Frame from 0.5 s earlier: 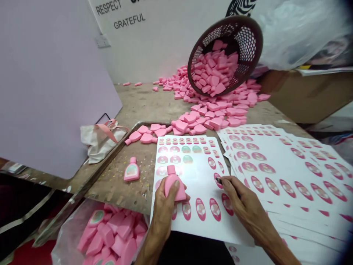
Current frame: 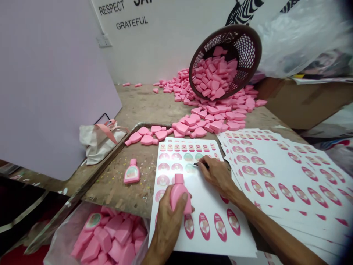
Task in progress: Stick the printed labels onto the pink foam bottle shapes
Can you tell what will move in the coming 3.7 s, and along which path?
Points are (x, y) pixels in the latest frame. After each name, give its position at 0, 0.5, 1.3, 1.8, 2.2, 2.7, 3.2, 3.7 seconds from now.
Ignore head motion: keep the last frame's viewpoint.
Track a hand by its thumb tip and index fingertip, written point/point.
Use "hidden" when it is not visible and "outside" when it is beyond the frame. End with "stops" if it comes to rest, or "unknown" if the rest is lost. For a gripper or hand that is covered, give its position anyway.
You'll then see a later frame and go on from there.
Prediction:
pink foam bottle shape: (180, 197) (183, 170) (177, 173) (179, 176) (178, 176) (163, 198) (123, 223) (84, 247)
pink foam bottle shape: (162, 135) (162, 135) (162, 135) (162, 135) (162, 135) (162, 135) (159, 134) (172, 194)
round green printed label: (190, 168) (190, 168) (190, 170) (181, 175) (180, 176) (167, 198) (126, 221) (84, 245)
thin black hand tool: (201, 165) (203, 167) (208, 168) (204, 175) (203, 175) (193, 162) (154, 140) (203, 162)
left hand: (187, 188)/(186, 190) (186, 165)/(185, 165) (166, 161)/(184, 166) (167, 161)/(186, 165) (168, 163)/(186, 167) (176, 208)/(176, 191) (104, 221)/(109, 208) (178, 188)/(180, 191)
right hand: (200, 162)/(200, 165) (200, 166)/(200, 168) (198, 166)/(197, 163) (190, 172)/(188, 169) (189, 172)/(188, 169) (180, 171)/(185, 153) (152, 142)/(154, 141) (196, 166)/(191, 162)

